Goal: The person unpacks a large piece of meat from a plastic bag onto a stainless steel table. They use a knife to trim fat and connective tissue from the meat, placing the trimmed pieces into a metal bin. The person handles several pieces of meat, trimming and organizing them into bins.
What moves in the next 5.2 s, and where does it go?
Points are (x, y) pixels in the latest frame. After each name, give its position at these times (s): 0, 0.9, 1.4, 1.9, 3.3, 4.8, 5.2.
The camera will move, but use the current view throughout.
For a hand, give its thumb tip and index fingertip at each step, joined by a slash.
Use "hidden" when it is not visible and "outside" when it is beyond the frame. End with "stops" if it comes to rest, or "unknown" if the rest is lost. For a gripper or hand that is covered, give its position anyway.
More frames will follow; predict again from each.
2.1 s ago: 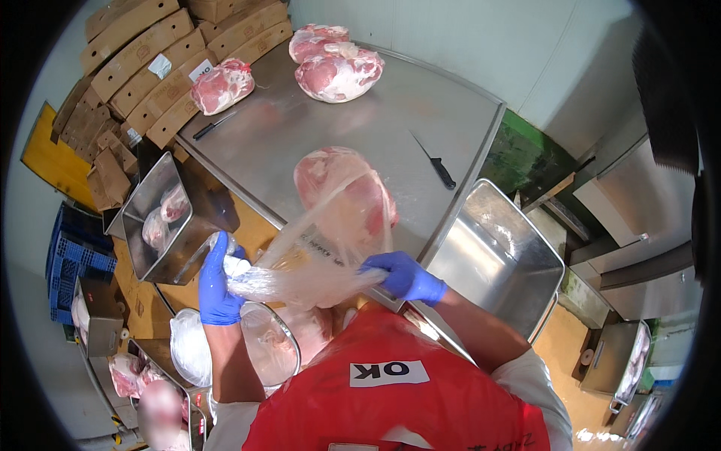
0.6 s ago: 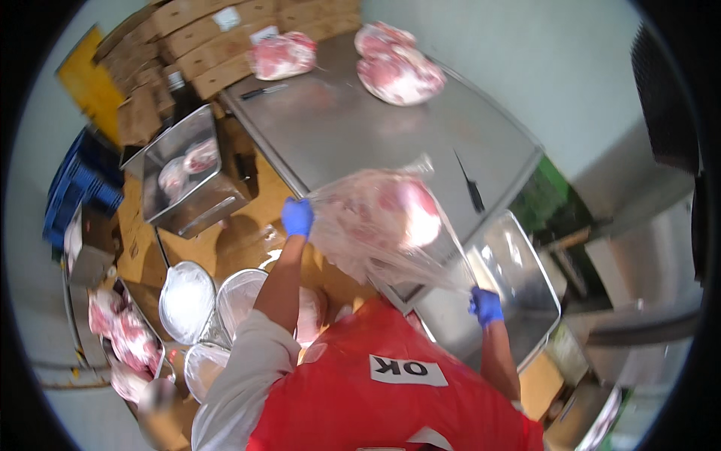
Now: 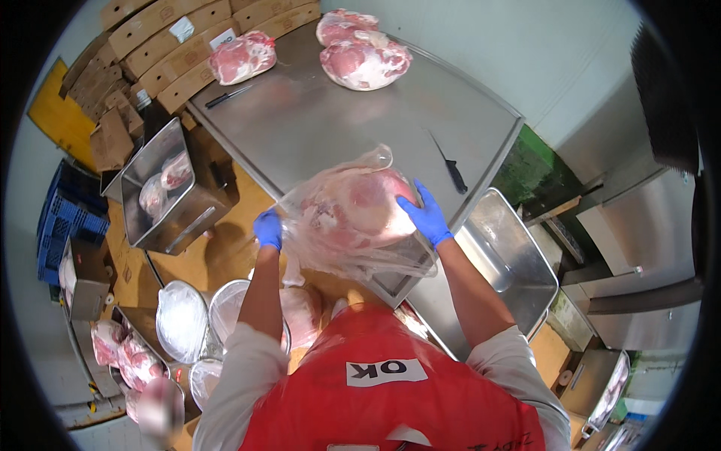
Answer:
large raw pork leg: (363, 207) (366, 207) (363, 209) (364, 209) (438, 169) (427, 170) (423, 174)
clear plastic bag: (338, 228) (364, 252) (370, 253) (368, 267) (376, 228) (402, 252) (400, 252)
left hand: (277, 211)/(278, 212) (337, 248)/(339, 242) (343, 249)/(345, 245) (355, 262)/(357, 256) (344, 221)/(343, 211) (407, 232)/(410, 237) (394, 234)/(390, 238)
right hand: (402, 201)/(419, 185) (410, 233)/(411, 221) (408, 249)/(410, 248) (406, 252)/(404, 253) (423, 275)/(420, 250) (444, 214)/(446, 189) (434, 209)/(443, 165)

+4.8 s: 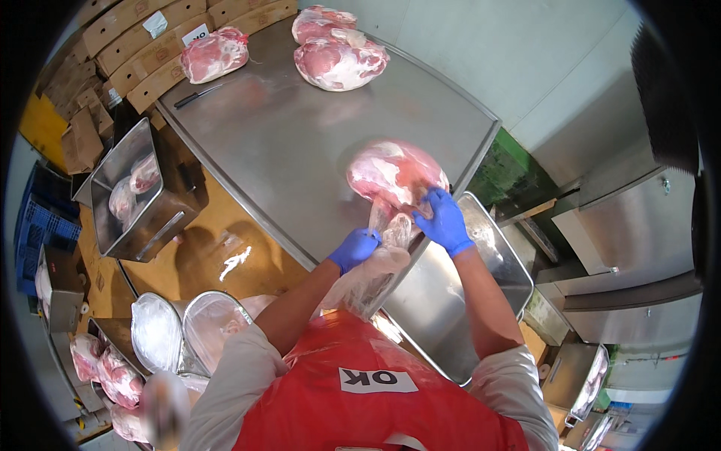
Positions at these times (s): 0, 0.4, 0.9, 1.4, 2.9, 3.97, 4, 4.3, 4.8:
left hand: (376, 240)/(379, 244) (363, 242)/(359, 246) (361, 249)/(356, 251) (354, 262)/(350, 262) (380, 281)/(379, 273) (382, 220)/(371, 221) (382, 220)/(372, 222) (381, 215)/(372, 216) (337, 210)/(333, 211)
right hand: (415, 221)/(417, 195) (404, 215)/(413, 169) (399, 214)/(411, 171) (397, 214)/(408, 171) (377, 228)/(387, 220) (385, 225)/(386, 221) (385, 225)/(386, 221) (387, 225)/(388, 219) (396, 228)/(398, 228)

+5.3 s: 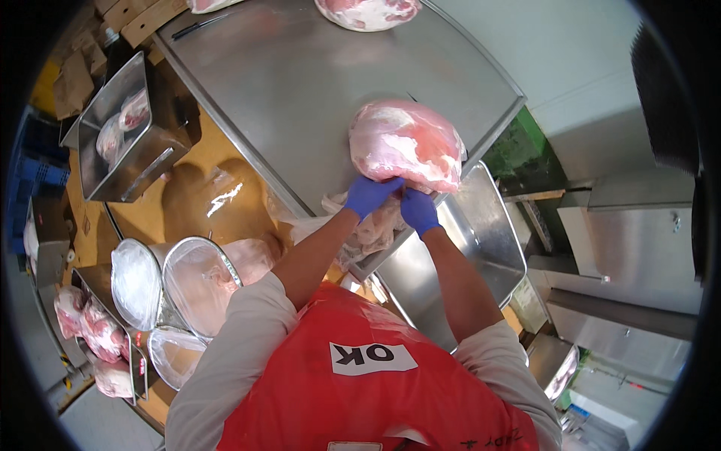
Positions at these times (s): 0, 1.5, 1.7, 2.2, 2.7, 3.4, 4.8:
large raw pork leg: (407, 145) (410, 148) (409, 150) (404, 150) (389, 150) (380, 152) (382, 230)
clear plastic bag: (367, 228) (369, 229) (366, 231) (369, 233) (359, 231) (353, 230) (419, 252)
left hand: (397, 185)/(386, 176) (380, 185)/(373, 185) (380, 200)/(365, 196) (408, 208)/(399, 204) (378, 196)/(378, 199) (358, 199)/(357, 200) (388, 222)/(391, 186)
right hand: (401, 196)/(401, 196) (403, 200)/(422, 187) (402, 211)/(404, 206) (392, 232)/(392, 225) (428, 214)/(432, 212) (419, 223)/(418, 225) (524, 143)/(512, 142)

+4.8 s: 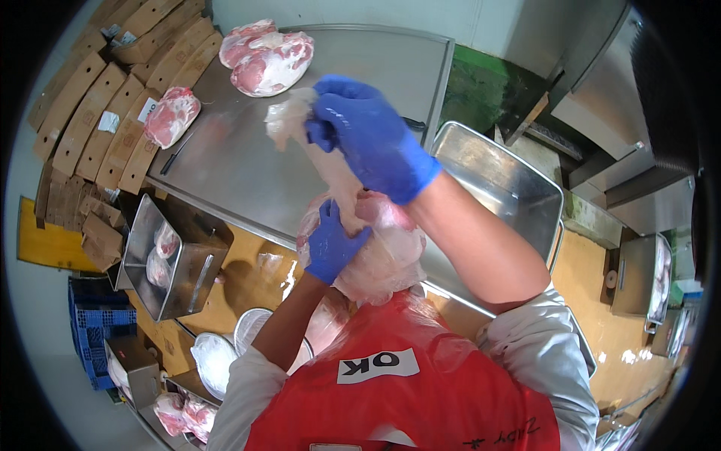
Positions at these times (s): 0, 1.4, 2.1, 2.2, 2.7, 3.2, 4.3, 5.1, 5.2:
large raw pork leg: (363, 231) (324, 195) (303, 199) (303, 199) (302, 186) (319, 181) (315, 173) (315, 192) (322, 193)
clear plastic bag: (366, 231) (311, 236) (283, 173) (275, 177) (285, 204) (289, 201) (290, 196) (305, 208) (311, 212)
left hand: (361, 223)/(344, 194) (297, 236)/(295, 227) (211, 134)/(214, 128) (193, 161)/(195, 157) (350, 198)/(317, 165) (329, 180)/(326, 179) (297, 186)/(300, 180) (316, 181)/(317, 170) (327, 188)/(321, 166)
right hand: (323, 104)/(315, 112) (352, 256)/(337, 209) (286, 132)/(282, 96) (292, 154)/(292, 110) (350, 175)/(339, 168) (353, 204)/(356, 187) (335, 186)/(330, 160) (338, 170)/(343, 175) (345, 169)/(352, 176)

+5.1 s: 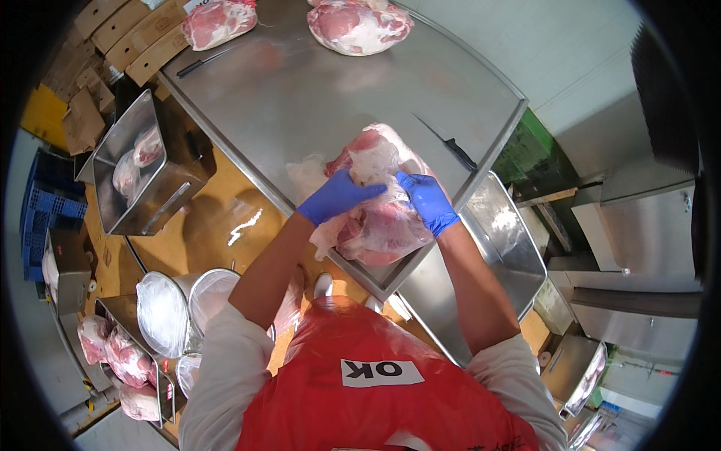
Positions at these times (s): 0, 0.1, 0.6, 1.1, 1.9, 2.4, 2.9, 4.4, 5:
large raw pork leg: (380, 196) (386, 200) (407, 219) (422, 227) (414, 217) (422, 216) (424, 226) (407, 246) (405, 236)
clear plastic bag: (344, 197) (349, 204) (371, 205) (386, 204) (383, 208) (386, 210) (375, 210) (369, 218) (363, 231)
long black-handled knife: (448, 143) (448, 143) (448, 143) (448, 143) (448, 143) (449, 151) (479, 270) (451, 321) (464, 278)
left hand: (378, 180)/(378, 165) (386, 193)/(386, 165) (415, 174)/(413, 156) (422, 175)/(418, 161) (358, 197)/(356, 173) (376, 198)/(375, 166) (425, 195)/(443, 166) (413, 201)/(423, 170) (395, 191)/(391, 168)
right hand: (397, 176)/(395, 182) (403, 179)/(402, 186) (436, 180)/(430, 192) (470, 223)/(478, 213) (446, 170)/(453, 158) (456, 168)/(460, 165) (468, 299)/(472, 298) (467, 364)/(472, 342) (489, 315)/(486, 295)

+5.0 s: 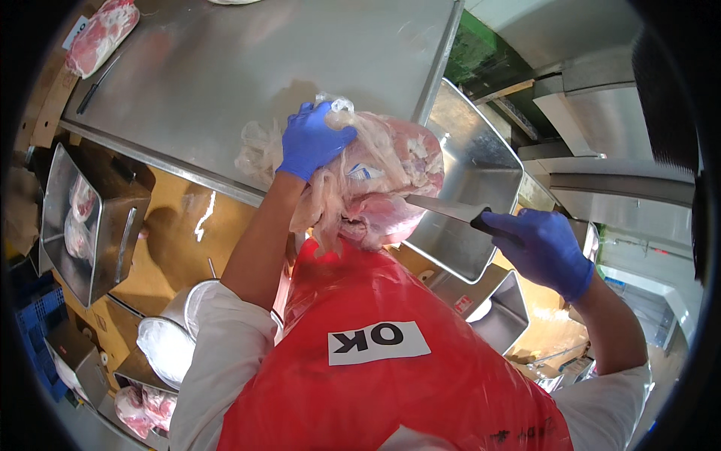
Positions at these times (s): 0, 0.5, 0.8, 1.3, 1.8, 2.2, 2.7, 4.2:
large raw pork leg: (381, 180) (372, 179) (363, 171) (367, 157) (366, 154) (368, 139) (364, 142) (330, 110)
clear plastic bag: (329, 186) (318, 182) (303, 184) (316, 170) (315, 173) (316, 172) (300, 166) (304, 168)
long black-handled knife: (467, 214) (447, 225) (427, 214) (464, 232) (461, 221) (455, 172) (420, 177) (438, 126)
left hand: (350, 132)/(336, 107) (343, 123)/(324, 103) (323, 116)/(298, 101) (318, 107)/(299, 99) (312, 107)/(299, 103) (310, 99)/(296, 99) (311, 87)/(302, 90) (348, 89)/(343, 85)
right hand: (501, 244)/(493, 224) (466, 250)/(464, 233) (435, 245)/(441, 228) (488, 264)/(487, 245) (488, 253)/(482, 230) (490, 207)/(475, 184) (442, 199)/(436, 184) (464, 154)/(458, 135)

